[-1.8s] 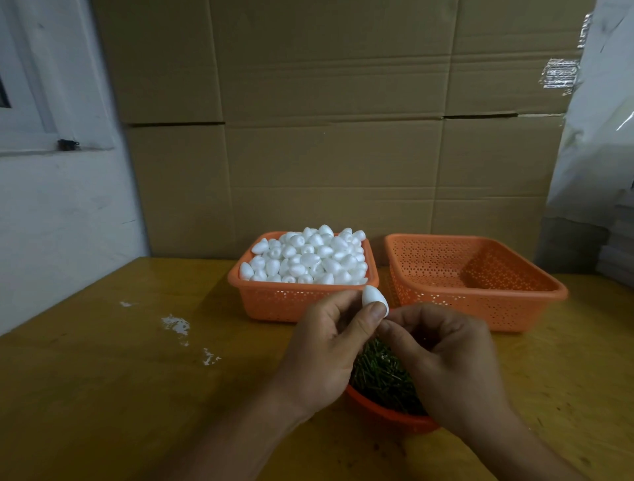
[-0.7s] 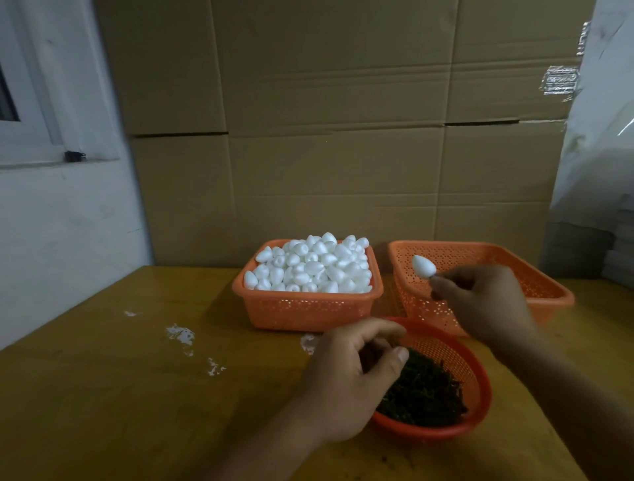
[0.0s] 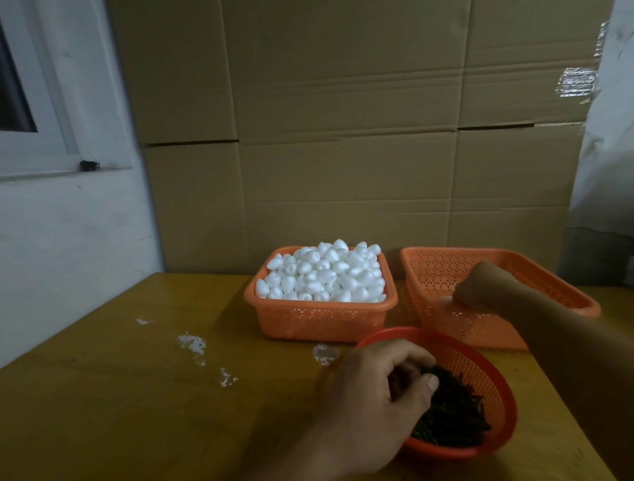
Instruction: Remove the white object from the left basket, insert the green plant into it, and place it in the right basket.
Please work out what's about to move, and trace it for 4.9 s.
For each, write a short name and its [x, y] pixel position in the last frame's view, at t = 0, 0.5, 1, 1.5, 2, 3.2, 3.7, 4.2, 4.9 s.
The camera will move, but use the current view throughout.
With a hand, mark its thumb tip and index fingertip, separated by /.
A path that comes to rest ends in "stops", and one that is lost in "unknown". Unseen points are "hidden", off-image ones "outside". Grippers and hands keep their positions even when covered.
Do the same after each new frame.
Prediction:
white foam bud: hidden hidden hidden hidden hidden [400, 333] [402, 334] [390, 331] [387, 336]
left hand: [439, 379]/[439, 356] [440, 376]/[439, 359] [398, 338]/[376, 357] [326, 273]/[331, 263] [323, 276]/[330, 271] [401, 332]/[416, 317] [418, 342]/[414, 333] [391, 320]/[402, 335] [385, 311]/[402, 337]
right hand: [451, 296]/[469, 302] [464, 276]/[458, 290] [431, 353]/[421, 349] [431, 358]/[422, 358] [433, 358]/[423, 357] [418, 381]/[416, 385] [415, 401]/[427, 401] [415, 376]/[420, 380] [431, 349]/[441, 358]

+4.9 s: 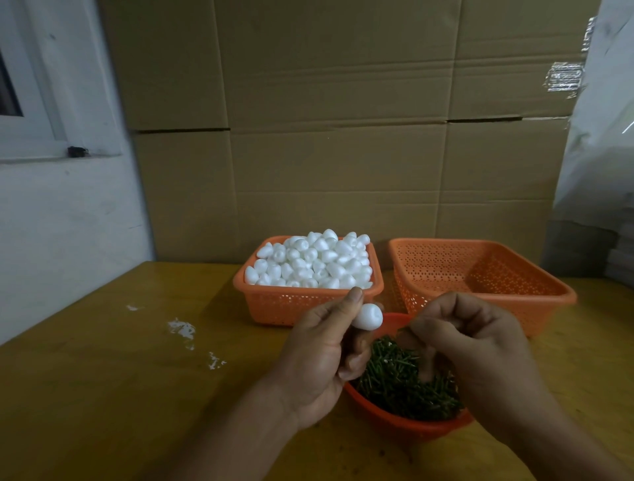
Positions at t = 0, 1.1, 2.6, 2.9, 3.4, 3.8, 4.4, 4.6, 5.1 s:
white foam bud: [368, 317] [368, 324] [380, 309] [384, 305] [433, 255] [432, 280] hidden hidden hidden
left hand: [366, 294]/[383, 319] [365, 293]/[375, 328] [388, 313]/[394, 315] [388, 311]/[394, 302] [399, 334]/[392, 352] [390, 319]/[373, 362] [395, 322]/[378, 357] [393, 329]/[381, 344] [365, 307]/[361, 305]
right hand: [407, 329]/[417, 337] [389, 336]/[390, 336] [386, 339]/[387, 348] [394, 329]/[394, 335] [432, 256]/[447, 274] [422, 278]/[454, 289] [447, 281]/[452, 286] [447, 265]/[450, 277] [420, 327]/[406, 315]

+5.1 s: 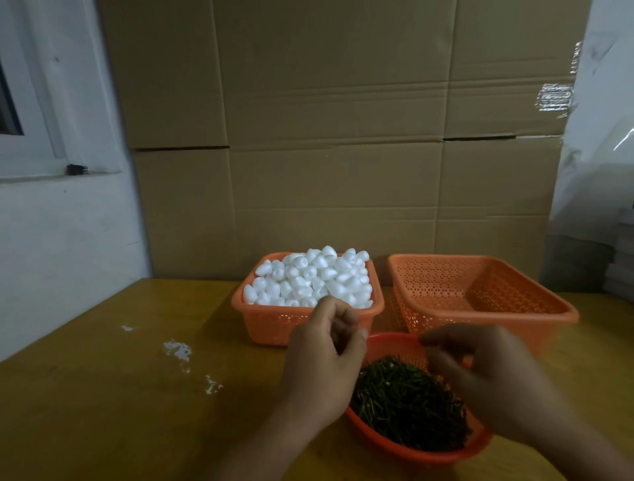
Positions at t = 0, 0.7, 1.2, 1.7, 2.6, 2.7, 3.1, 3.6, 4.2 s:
white foam bud: hidden hidden hidden [379, 311] [384, 328] [383, 329] [375, 335] [375, 336] [377, 340]
left hand: [366, 328]/[363, 327] [353, 289]/[351, 275] [346, 275]/[343, 274] [383, 319]/[386, 305] [397, 338]/[406, 331] [392, 331]/[403, 332] [373, 319]/[390, 329] [374, 312]/[384, 346] [379, 315]/[388, 350]
right hand: [423, 349]/[409, 337] [409, 362]/[396, 351] [405, 364]/[393, 358] [403, 378]/[392, 365] [405, 397]/[411, 410] [406, 388]/[404, 393] [412, 361]/[418, 368] [399, 353]/[409, 352] [392, 354]/[400, 359]

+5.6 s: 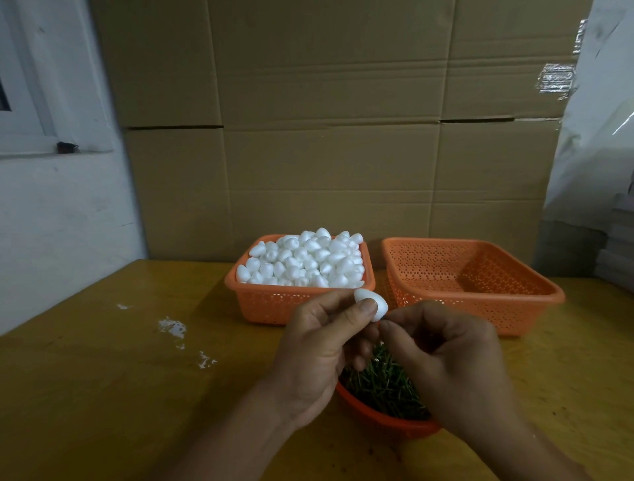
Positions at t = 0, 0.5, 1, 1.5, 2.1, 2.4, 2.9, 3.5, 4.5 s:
white foam bud: [371, 303] [373, 303] [372, 302] [377, 299] [425, 257] [431, 286] hidden hidden hidden
left hand: [375, 308]/[388, 311] [380, 307]/[386, 305] [378, 307]/[388, 310] [393, 324]/[395, 301] [394, 339]/[389, 317] [397, 344]/[391, 321] [405, 350]/[398, 326] [401, 348]/[397, 335] [331, 236]/[338, 230]
right hand: [380, 327]/[379, 335] [375, 326]/[375, 337] [373, 327]/[369, 338] [382, 319]/[374, 327] [422, 258]/[438, 276] [431, 282]/[450, 284] [436, 278]/[442, 284] [431, 272]/[419, 268] [403, 323]/[396, 310]

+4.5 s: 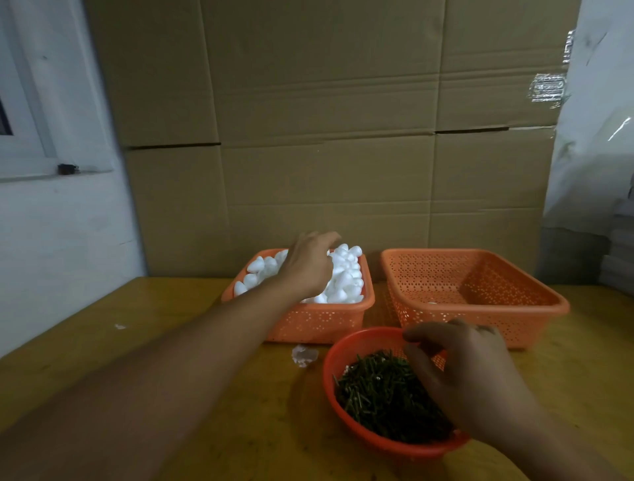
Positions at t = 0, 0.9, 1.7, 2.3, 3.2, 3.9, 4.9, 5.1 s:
white foam bud: hidden hidden [366, 312] [372, 329] [351, 332] [347, 337] [357, 342] [360, 324]
left hand: [328, 250]/[336, 244] [332, 261]/[337, 258] [368, 315]/[384, 303] [381, 336]/[386, 326] [345, 309]/[374, 329] [343, 305]/[354, 341] [360, 315]/[363, 333] [373, 329]/[376, 329]
right hand: [402, 340]/[395, 326] [394, 350]/[388, 338] [390, 362]/[376, 350] [368, 396]/[388, 389] [395, 349]/[419, 377] [384, 338]/[405, 377] [366, 354]/[360, 360] [367, 349]/[360, 356]

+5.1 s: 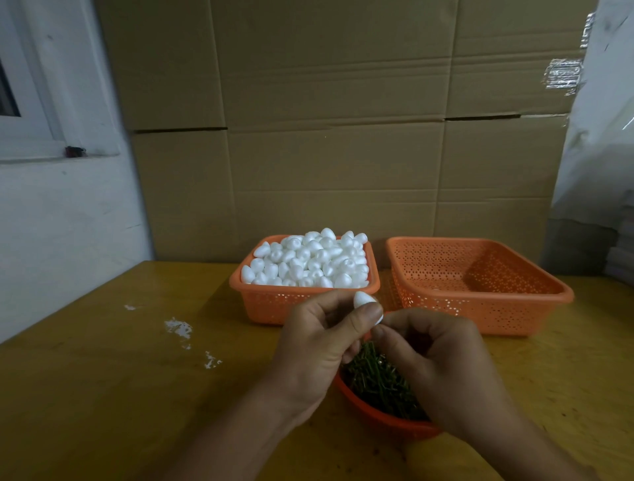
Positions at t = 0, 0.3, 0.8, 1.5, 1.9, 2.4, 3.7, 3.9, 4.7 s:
white foam bud: [368, 305] [372, 301] [372, 302] [417, 254] [434, 270] [438, 283] hidden hidden hidden
left hand: [380, 310]/[383, 311] [379, 310]/[385, 305] [378, 307]/[387, 306] [389, 332]/[389, 315] [395, 337]/[374, 347] [401, 340]/[384, 355] [381, 340]/[394, 345] [376, 335]/[382, 342] [294, 267]/[314, 259]
right hand: [373, 330]/[367, 336] [373, 326]/[367, 346] [376, 325]/[364, 336] [420, 267]/[420, 278] [426, 268]/[457, 281] [433, 281]/[456, 286] [436, 322]/[414, 317] [419, 352]/[392, 337] [421, 356]/[396, 337]

